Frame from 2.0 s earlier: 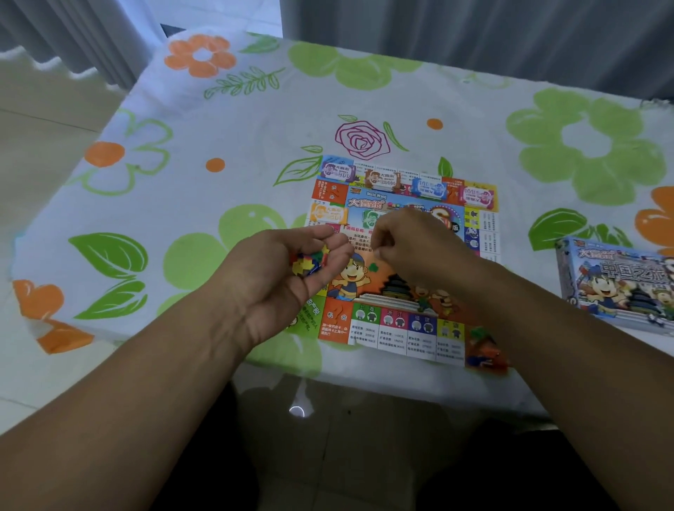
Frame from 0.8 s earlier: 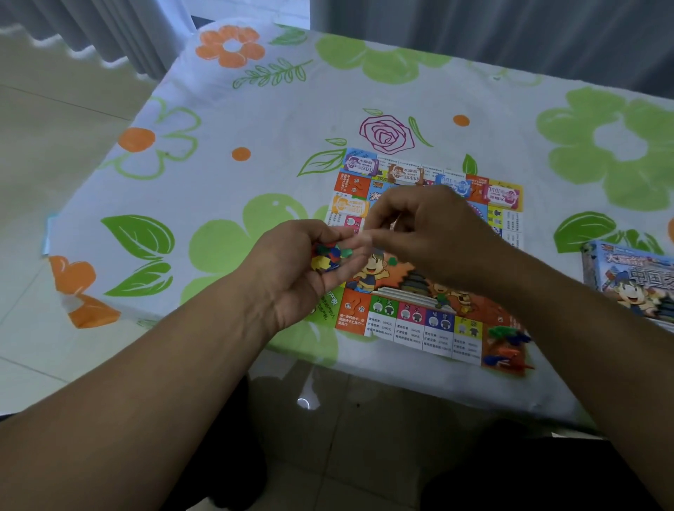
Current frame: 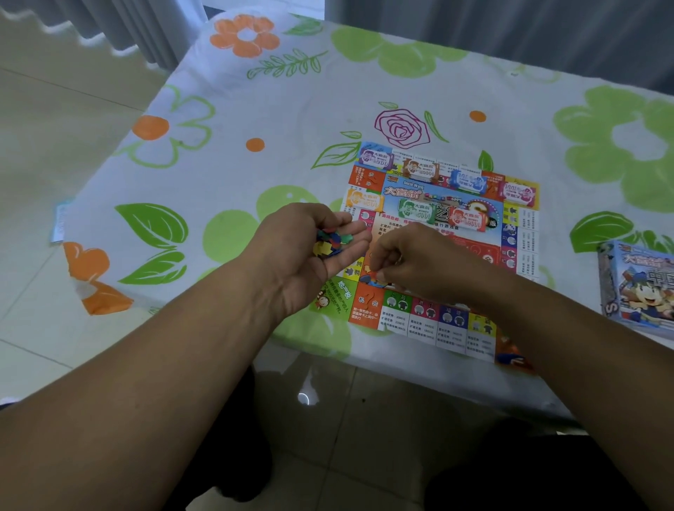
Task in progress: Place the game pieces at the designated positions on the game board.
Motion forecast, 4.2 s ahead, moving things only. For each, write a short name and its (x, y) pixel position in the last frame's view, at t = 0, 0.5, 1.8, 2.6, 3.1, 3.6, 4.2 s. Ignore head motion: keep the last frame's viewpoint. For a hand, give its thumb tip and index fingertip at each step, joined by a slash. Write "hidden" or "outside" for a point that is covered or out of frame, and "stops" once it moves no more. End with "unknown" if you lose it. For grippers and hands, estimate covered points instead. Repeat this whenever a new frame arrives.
handful of small colorful game pieces: (331, 243) (331, 243) (353, 258) (342, 245) (336, 244) (346, 248) (351, 254)
left hand: (339, 227)/(354, 221) (340, 226)/(356, 220) (362, 245)/(386, 244) (351, 230)/(369, 226) (347, 230)/(362, 224) (351, 234)/(375, 232) (355, 244)/(381, 234)
right hand: (377, 274)/(368, 272) (384, 262)/(382, 259) (374, 254)/(375, 251) (404, 229)/(410, 224) (416, 250)/(404, 250) (415, 250)/(407, 250) (371, 248)/(368, 241)

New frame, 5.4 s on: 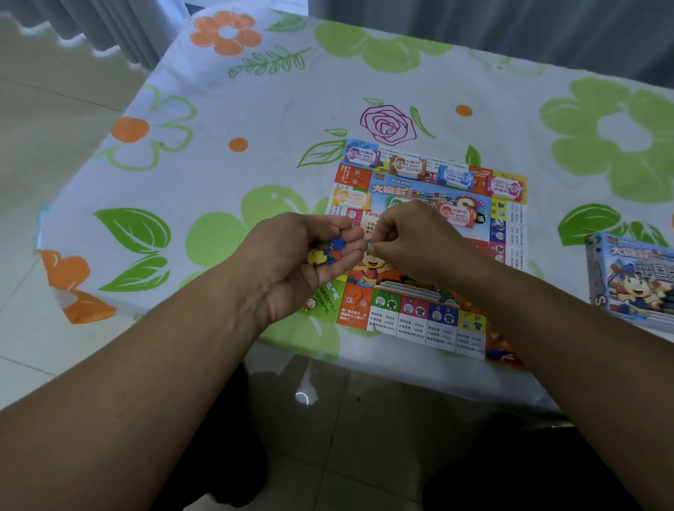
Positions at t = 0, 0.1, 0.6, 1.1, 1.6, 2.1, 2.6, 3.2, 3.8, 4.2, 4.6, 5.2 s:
handful of small colorful game pieces: (325, 251) (327, 253) (337, 257) (335, 259) (319, 248) (317, 247) (318, 246) (320, 246) (337, 251) (348, 255) (338, 244) (341, 243)
left hand: (334, 241)/(356, 231) (333, 244)/(358, 233) (348, 248)/(368, 235) (345, 249)/(370, 243) (328, 228)/(347, 227) (320, 216)/(338, 224) (323, 213)/(342, 224) (328, 215)/(346, 225) (341, 222)/(363, 230) (360, 234)/(377, 235) (347, 222)/(364, 223) (346, 227)/(368, 223)
right hand: (368, 245)/(374, 251) (373, 243)/(374, 245) (356, 234)/(348, 228) (367, 227)/(368, 229) (366, 271)/(368, 270) (352, 318)/(353, 308) (356, 317)/(360, 313) (360, 274)/(363, 261) (376, 221)/(374, 221) (364, 249)/(365, 245) (414, 236)/(418, 241) (404, 263)/(402, 268)

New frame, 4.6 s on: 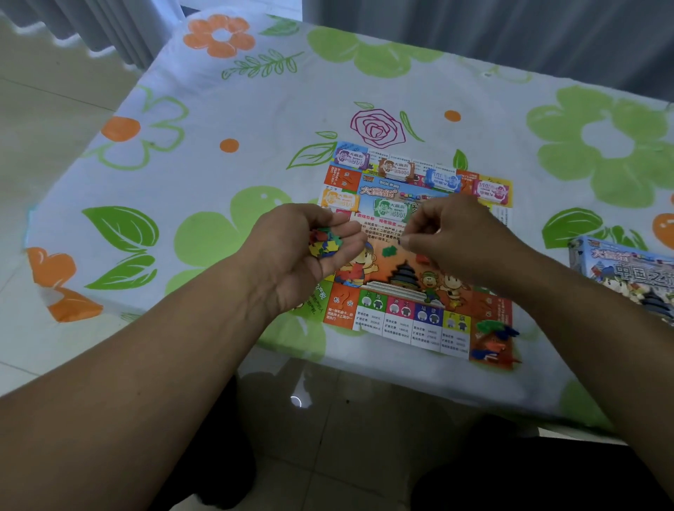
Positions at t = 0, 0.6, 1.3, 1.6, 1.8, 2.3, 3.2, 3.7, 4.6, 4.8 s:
handful of small colorful game pieces: (324, 243) (328, 243) (344, 258) (340, 260) (337, 258) (306, 252) (309, 250) (326, 252) (341, 264) (337, 265)
left hand: (334, 222)/(350, 224) (333, 227)/(354, 224) (352, 241)/(375, 239) (350, 246)/(371, 242) (346, 243)/(364, 242) (307, 240)/(330, 231) (314, 237)/(336, 230) (329, 238)/(352, 234) (355, 247)/(366, 249) (350, 248)/(362, 249)
right hand: (400, 237)/(404, 242) (391, 263)/(388, 269) (360, 258)/(360, 252) (357, 247)/(357, 253) (355, 237)/(357, 243) (368, 247)/(375, 247) (382, 234)/(377, 234) (392, 271)/(385, 275) (359, 263)/(358, 259) (356, 262)/(355, 260)

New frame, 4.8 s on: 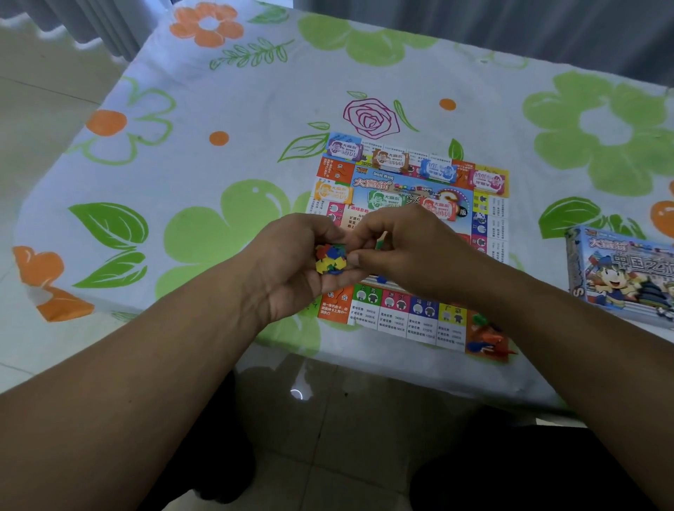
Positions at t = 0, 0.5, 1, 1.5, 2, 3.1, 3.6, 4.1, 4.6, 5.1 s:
handful of small colorful game pieces: (331, 259) (303, 258) (313, 256) (331, 258) (337, 257) (334, 260) (335, 259) (317, 251) (328, 258) (325, 259)
small green game piece: hidden hidden hidden (345, 249) (364, 226) hidden hidden hidden hidden hidden
small yellow game piece: hidden hidden hidden hidden hidden hidden (350, 247) (331, 239) (342, 245) (338, 241)
left hand: (343, 241)/(355, 243) (306, 245)/(331, 242) (323, 247)/(342, 237) (346, 247)/(362, 239) (342, 249)/(364, 242) (333, 262)/(367, 245) (339, 255)/(365, 244) (325, 243)/(343, 233) (336, 253)/(352, 242) (330, 255)/(354, 244)
right hand: (349, 255)/(348, 254) (351, 254)/(355, 264) (333, 244)/(328, 236) (352, 248)/(342, 240) (369, 228)/(368, 229) (348, 259)/(344, 245) (360, 251)/(364, 246) (384, 259)/(380, 263) (353, 235)/(350, 238) (355, 229)/(355, 230)

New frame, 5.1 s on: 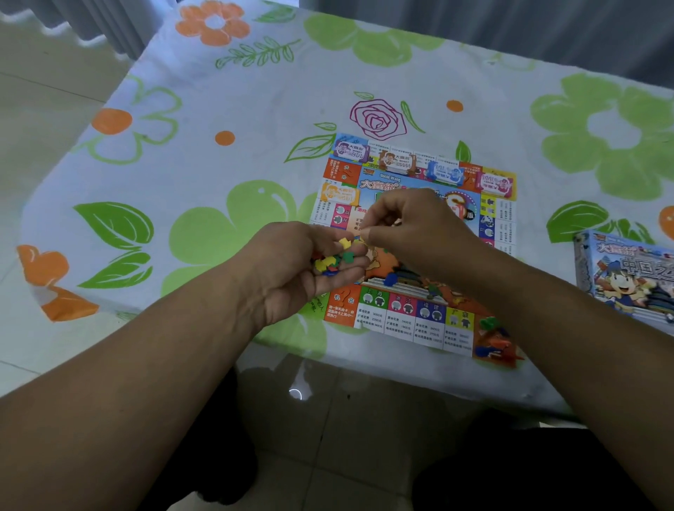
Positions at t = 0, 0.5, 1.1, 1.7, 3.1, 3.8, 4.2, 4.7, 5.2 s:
handful of small colorful game pieces: (332, 261) (327, 265) (319, 264) (324, 258) (340, 266) (332, 271) (320, 269) (321, 261) (328, 263)
small yellow game piece: (345, 243) (337, 246) (362, 239) hidden hidden hidden hidden hidden hidden
small green game piece: (347, 258) (343, 259) (335, 258) (341, 253) (396, 244) hidden hidden hidden hidden
small yellow game piece: hidden hidden hidden hidden (348, 257) (348, 254) (363, 239) hidden hidden
small green game piece: hidden hidden hidden hidden hidden hidden (331, 266) (333, 259) (344, 254)
left hand: (337, 258)/(361, 247) (336, 259)/(354, 249) (322, 258)/(344, 247) (330, 253)/(353, 240) (336, 269)/(367, 250) (348, 267)/(361, 254) (330, 259)/(349, 251) (320, 249)/(350, 248) (336, 251)/(358, 244)
right hand: (362, 232)/(362, 233) (343, 241)/(343, 241) (369, 237)/(370, 229) (350, 239)/(351, 236) (403, 235)/(397, 236) (354, 252)/(337, 250) (368, 235)/(365, 235) (346, 225)/(346, 227) (345, 259)/(337, 247)

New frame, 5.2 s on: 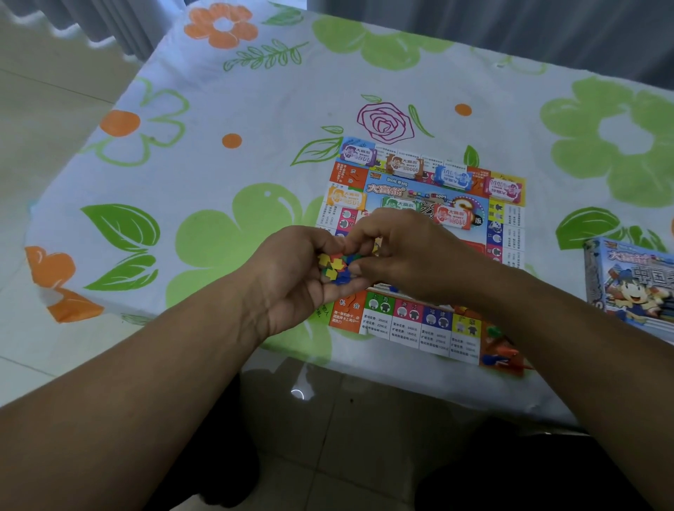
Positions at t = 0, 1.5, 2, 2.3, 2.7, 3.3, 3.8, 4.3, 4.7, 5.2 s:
small green game piece: (351, 259) (403, 248) hidden hidden hidden (403, 248) hidden hidden hidden hidden
small blue game piece: hidden (351, 259) (357, 256) (367, 262) (381, 270) (400, 281) stops
small yellow game piece: hidden (346, 268) (353, 264) (352, 263) (351, 262) (349, 260) (353, 263) (361, 268) (361, 271) (372, 242)
left hand: (343, 256)/(365, 250) (355, 254)/(366, 253) (339, 255)/(368, 250) (342, 257)/(377, 253) (350, 259)/(377, 252) (338, 250)/(363, 243) (341, 255)/(366, 246) (347, 253)/(375, 256) (349, 255)/(371, 252) (325, 254)/(352, 255)
right hand: (352, 264)/(344, 252) (412, 244)/(407, 246) (373, 246)/(375, 246) (353, 287)/(354, 271) (357, 281)/(357, 281) (404, 275)/(404, 275) (408, 279)/(400, 273) (369, 275)/(361, 261) (363, 274)/(362, 267) (379, 234)/(379, 239)

